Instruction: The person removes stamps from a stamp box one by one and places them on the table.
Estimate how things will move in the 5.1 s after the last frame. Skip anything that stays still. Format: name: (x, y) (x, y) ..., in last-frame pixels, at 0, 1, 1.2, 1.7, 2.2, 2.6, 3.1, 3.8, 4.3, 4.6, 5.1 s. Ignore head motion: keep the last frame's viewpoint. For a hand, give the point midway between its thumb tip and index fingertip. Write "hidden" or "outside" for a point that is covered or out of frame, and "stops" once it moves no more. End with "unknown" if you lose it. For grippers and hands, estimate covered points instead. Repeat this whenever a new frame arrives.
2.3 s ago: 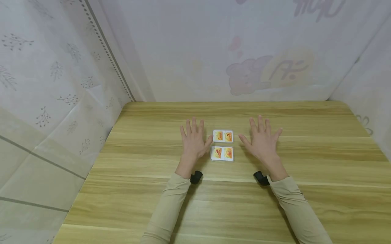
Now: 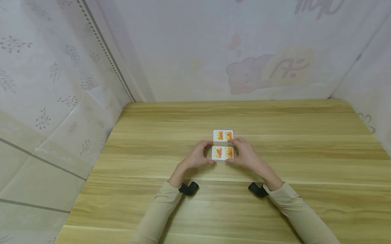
clear plastic box lid: (223, 153) (223, 152) (223, 152) (223, 152) (223, 152) (223, 151) (226, 150) (233, 150) (240, 150) (244, 150) (251, 151)
right hand: (223, 152) (221, 155) (222, 155) (222, 155) (222, 154) (223, 153) (228, 153) (235, 153) (242, 152) (246, 152) (252, 152)

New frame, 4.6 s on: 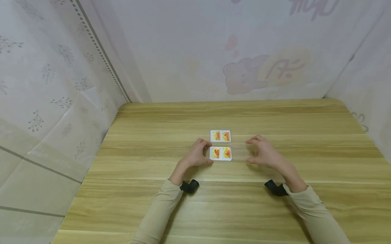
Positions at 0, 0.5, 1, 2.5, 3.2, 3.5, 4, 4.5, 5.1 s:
clear plastic box lid: (241, 150) (248, 151) (255, 151) (274, 152) (281, 154) (284, 155) (288, 156) stops
right hand: (243, 152) (249, 152) (256, 152) (273, 155) (280, 156) (284, 157) (287, 157) (288, 158) (284, 156)

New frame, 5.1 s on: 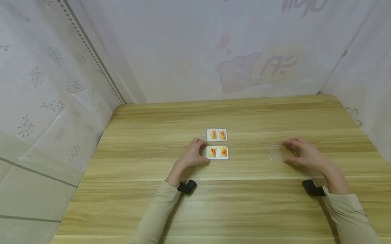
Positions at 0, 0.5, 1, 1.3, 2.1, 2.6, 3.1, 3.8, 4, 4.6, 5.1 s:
right hand: (280, 153) (274, 150) (268, 149) (262, 147) (252, 146) (245, 145) (237, 146) (228, 147) (226, 147) (223, 147) (222, 149)

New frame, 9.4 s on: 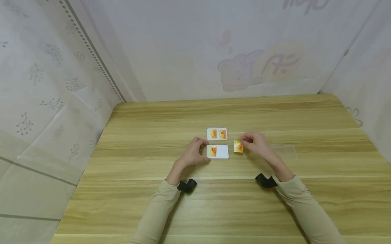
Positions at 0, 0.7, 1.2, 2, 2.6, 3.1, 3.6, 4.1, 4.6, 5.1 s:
yellow and red stamp: (238, 146) (249, 148) (254, 149) stops
right hand: (236, 142) (246, 143) (252, 144) (253, 147) (254, 148) (252, 146) (243, 145) (233, 145) (227, 144) (219, 146)

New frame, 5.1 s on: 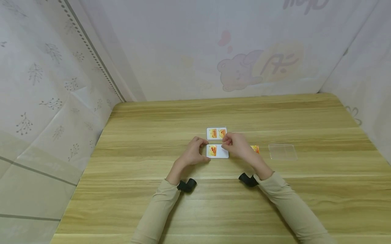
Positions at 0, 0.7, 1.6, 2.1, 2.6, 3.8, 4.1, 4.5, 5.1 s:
yellow and red stamp: (213, 150) (213, 150) (213, 150) (213, 150) (213, 150) (220, 149) (224, 149) (228, 149) (236, 149)
right hand: (219, 145) (212, 146) (210, 149) (210, 148) (211, 148) (217, 144) (220, 144) (225, 144) (233, 145)

